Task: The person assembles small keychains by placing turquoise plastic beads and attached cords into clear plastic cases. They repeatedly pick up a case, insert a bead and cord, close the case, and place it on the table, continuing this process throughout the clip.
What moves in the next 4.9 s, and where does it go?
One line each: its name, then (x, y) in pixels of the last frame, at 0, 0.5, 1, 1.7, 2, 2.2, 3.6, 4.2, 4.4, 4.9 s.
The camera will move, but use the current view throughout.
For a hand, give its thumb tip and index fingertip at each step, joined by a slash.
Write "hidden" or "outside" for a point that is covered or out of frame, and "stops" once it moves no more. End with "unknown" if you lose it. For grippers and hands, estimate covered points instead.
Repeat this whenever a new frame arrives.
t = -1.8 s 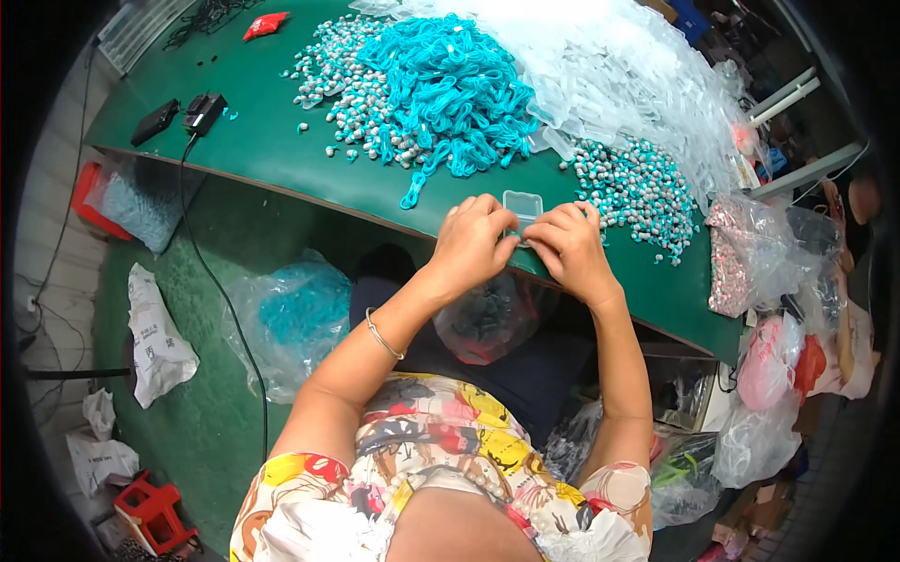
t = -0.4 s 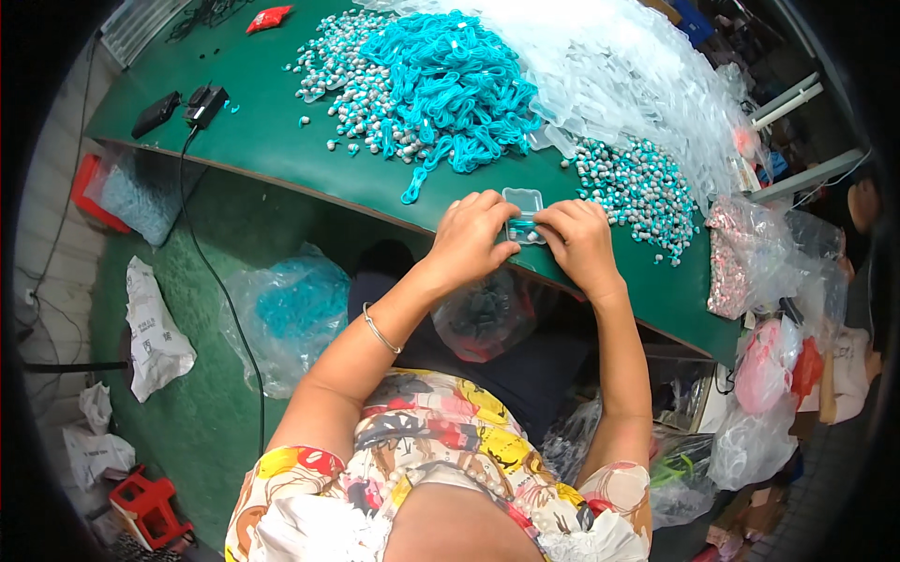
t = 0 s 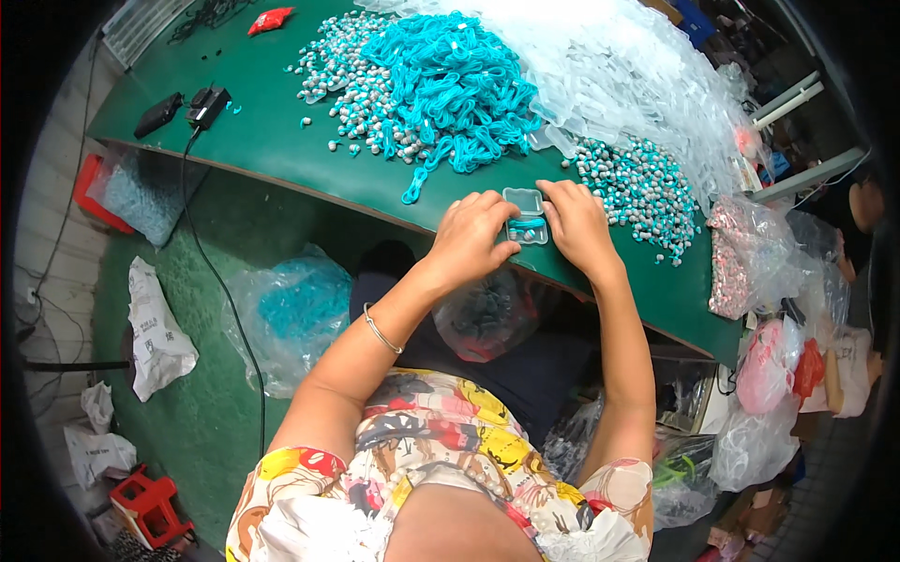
clear plastic case: (560, 140) (560, 140) (560, 140) (543, 205) (532, 216) stops
left hand: (513, 247)/(515, 217) (516, 247)/(520, 204) (511, 237)/(508, 224) (459, 206)/(459, 197) (421, 158)/(422, 149) (433, 157)/(432, 144) (527, 225)/(525, 218) stops
right hand: (544, 207)/(541, 190) (547, 239)/(549, 224) (523, 243)/(525, 233) (554, 230)/(558, 222) (545, 242)/(549, 234) (563, 224)/(565, 216) (540, 233)/(542, 225) (545, 227)/(546, 220) (544, 225)/(544, 217) (544, 232)/(545, 225)

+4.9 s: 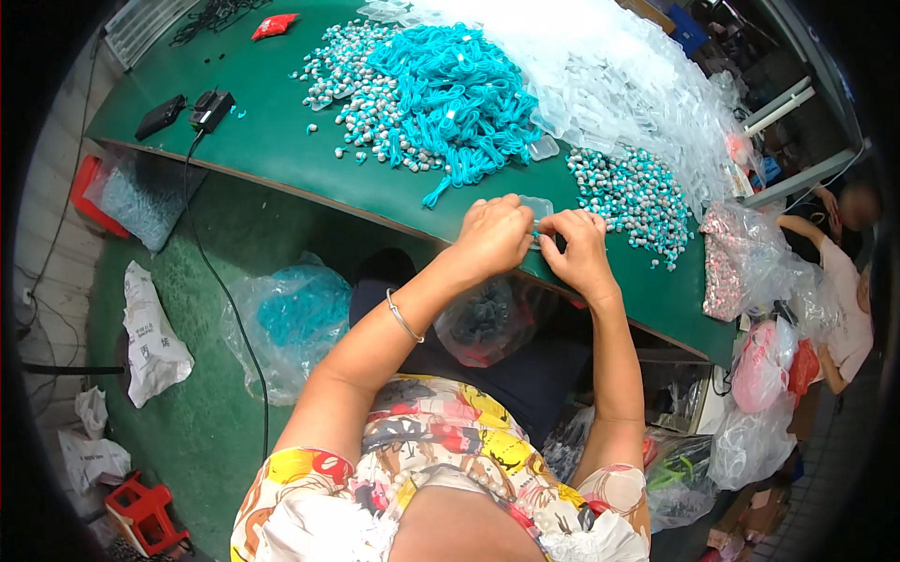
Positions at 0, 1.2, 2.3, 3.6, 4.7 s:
clear plastic case: (536, 221) (532, 243) (538, 230) (546, 263) hidden
clear plastic case: (543, 148) (543, 148) (543, 148) (544, 146) (548, 209)
turquoise cord bundle: (436, 192) (451, 177) (543, 235) hidden hidden
left hand: (525, 234)/(520, 228) (531, 257)/(530, 220) (527, 260)/(528, 218) (539, 263)/(529, 255) (551, 192)/(535, 171)
right hand: (543, 238)/(544, 232) (470, 189)/(465, 174) (549, 221)/(554, 204) (537, 179)/(542, 159) (541, 225)/(550, 200)

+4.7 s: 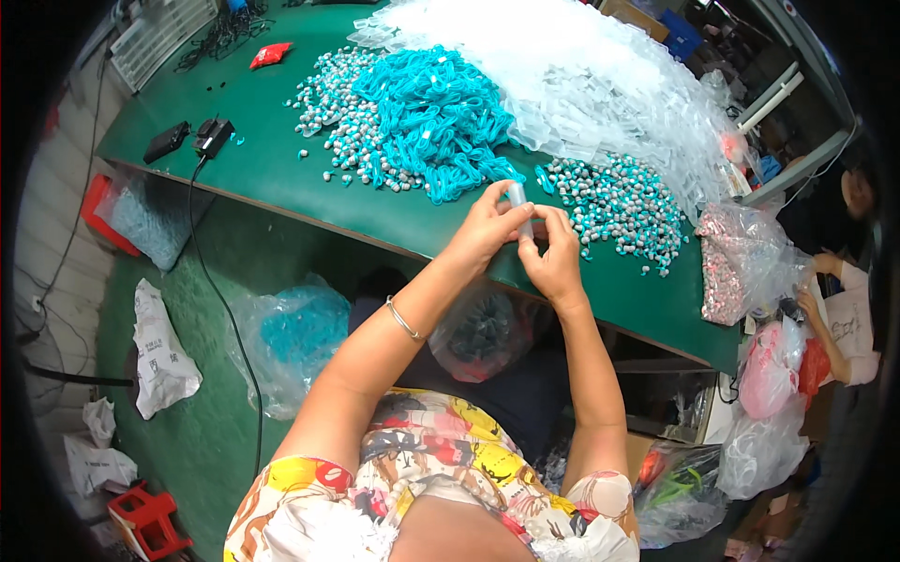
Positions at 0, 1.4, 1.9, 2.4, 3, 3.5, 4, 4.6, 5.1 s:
clear plastic case: (517, 201) (513, 227) (501, 239) stops
clear plastic case: (527, 221) (543, 230) (539, 251) stops
turquoise cord bundle: hidden hidden (513, 198) (513, 198) (513, 198) (513, 198) (513, 198) (513, 194) (507, 226)
left hand: (530, 203)/(517, 185) (525, 218)/(519, 195) (457, 211)/(461, 193) (423, 184)/(420, 177) (427, 190)/(425, 181) (457, 212)/(464, 205) (493, 245)/(492, 239) (495, 264)/(492, 231) (494, 267)/(492, 230)
right hand: (523, 237)/(530, 212) (551, 253)/(550, 226) (554, 257)/(559, 236) (566, 250)/(565, 238) (600, 246)/(597, 238) (570, 235)/(574, 227) (525, 252)/(529, 248) (519, 204)/(526, 204) (525, 235)/(528, 230)

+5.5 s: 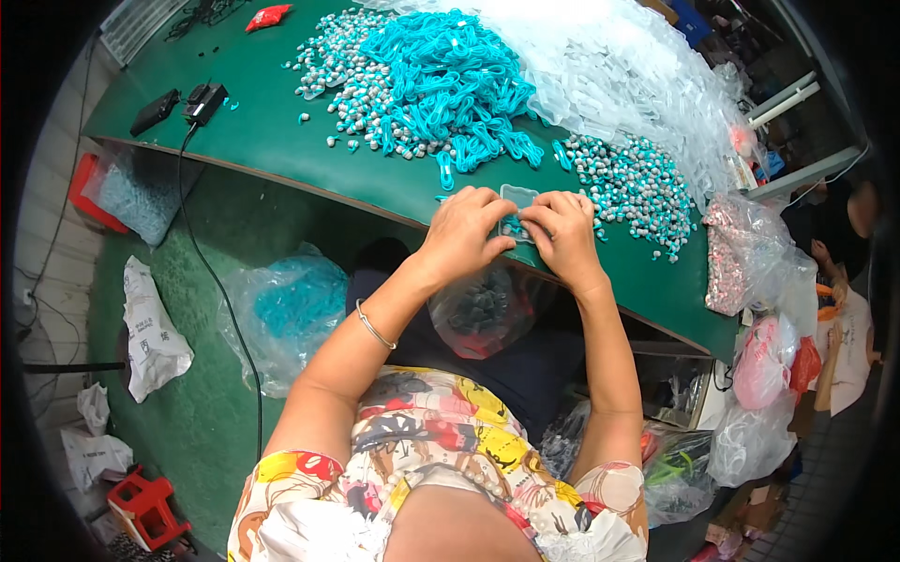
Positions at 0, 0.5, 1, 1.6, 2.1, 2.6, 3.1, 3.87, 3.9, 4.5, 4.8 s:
clear plastic case: (517, 214) (519, 216) (518, 218) (517, 227) (519, 237) (503, 287) hidden hidden hidden hidden hidden
grey and turquoise bead: (443, 198) (443, 198) (443, 198) (443, 198) (443, 198) (443, 198) (443, 198) (481, 218) (490, 224) (513, 233) (524, 237)
grey and turquoise bead: hidden hidden hidden hidden hidden hidden (599, 230) (596, 224) (595, 224) (563, 244) (559, 244)
left hand: (508, 243)/(512, 207) (507, 244)/(508, 214) (509, 239)/(502, 206) (503, 243)/(500, 223) (492, 247)/(512, 220) (495, 295)/(499, 273) (501, 316)/(508, 299) (466, 214)/(471, 203) (475, 216)/(481, 205) (541, 242)/(544, 234) (543, 246)/(544, 229)
right hand: (527, 221)/(528, 218) (551, 234)/(544, 221) (532, 209)/(540, 197) (528, 241)/(533, 224) (511, 262)/(521, 237) (509, 296)/(514, 275) (599, 238)/(604, 229) (599, 240)/(597, 233) (599, 240)/(596, 232) (562, 247)/(568, 239) (568, 233)/(573, 232)

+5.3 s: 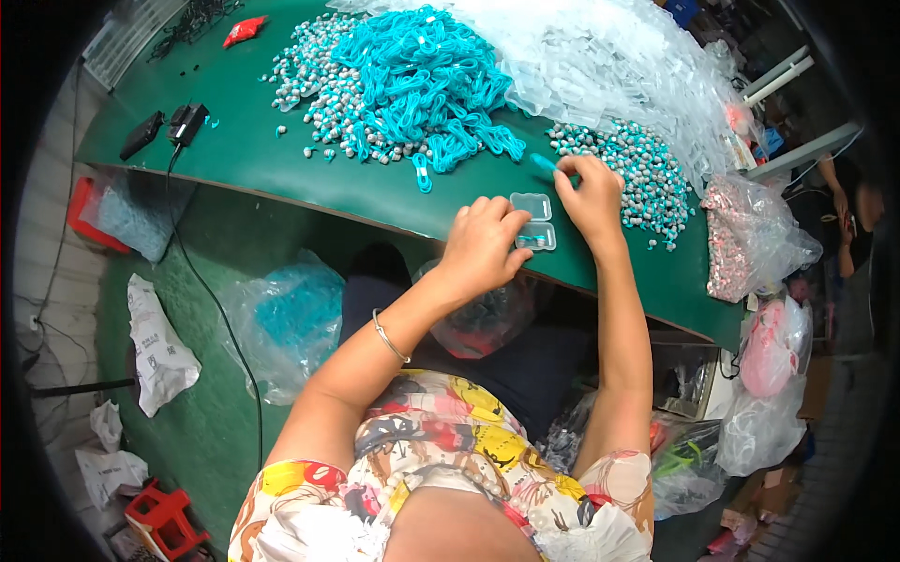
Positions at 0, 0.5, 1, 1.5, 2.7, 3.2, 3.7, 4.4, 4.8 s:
clear plastic case: (533, 222) (525, 222) (529, 222) (529, 238) (530, 298) (504, 312) (508, 273) (496, 231) (495, 228)
clear plastic case: hidden hidden hidden hidden hidden (561, 198) (546, 210) stops
turquoise cord bundle: (546, 164) (523, 232) (527, 230) hidden hidden hidden (509, 265) (499, 221) hidden
left hand: (525, 254)/(527, 219) (517, 253)/(517, 217) (517, 253)/(518, 213) (517, 252)/(521, 214) (512, 307)/(520, 287) (495, 318)/(496, 303) (490, 287)/(501, 248) (486, 238)/(476, 212) (480, 239)/(479, 209)
right hand: (556, 177)/(561, 173) (543, 231)/(543, 227) (539, 209)/(540, 192) (546, 245)/(546, 228) (530, 118)/(533, 109) (563, 221)/(570, 216) (527, 290)/(533, 257) (512, 246)/(520, 215) (508, 247)/(515, 217)

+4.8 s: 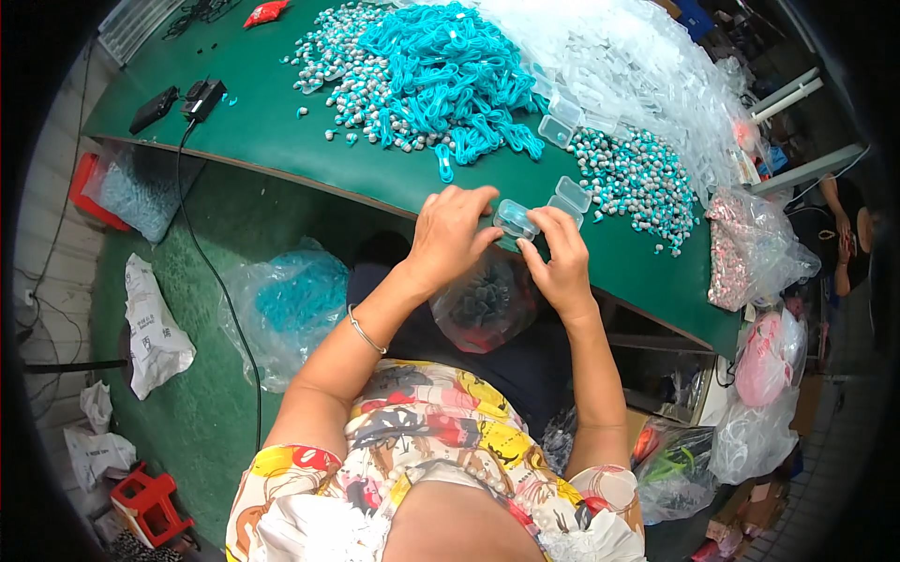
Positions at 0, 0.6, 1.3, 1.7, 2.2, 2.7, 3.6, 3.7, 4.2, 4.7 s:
clear plastic case: (515, 222) (526, 240) (519, 215) (494, 215) (494, 215) (516, 286) hidden hidden hidden hidden
clear plastic case: (568, 202) (568, 202) (568, 202) (568, 202) (568, 202) (564, 203) (558, 199) (552, 201) (543, 217) (540, 219)
left hand: (496, 232)/(499, 203) (516, 243)/(513, 227) (502, 231)/(508, 201) (468, 205)/(475, 185) (467, 200)/(474, 182) (505, 300)/(507, 268) (472, 281)/(475, 271) (460, 259)/(466, 248) (447, 177)/(443, 162) (411, 167)/(412, 156)
right hand: (523, 242)/(533, 213) (526, 251)/(533, 230) (525, 229)/(528, 211) (514, 175)/(507, 147) (503, 172)/(492, 139) (559, 209)/(566, 192) (546, 216)/(551, 204) (543, 218)/(548, 206) (545, 235)/(548, 222) (589, 202)/(595, 193)

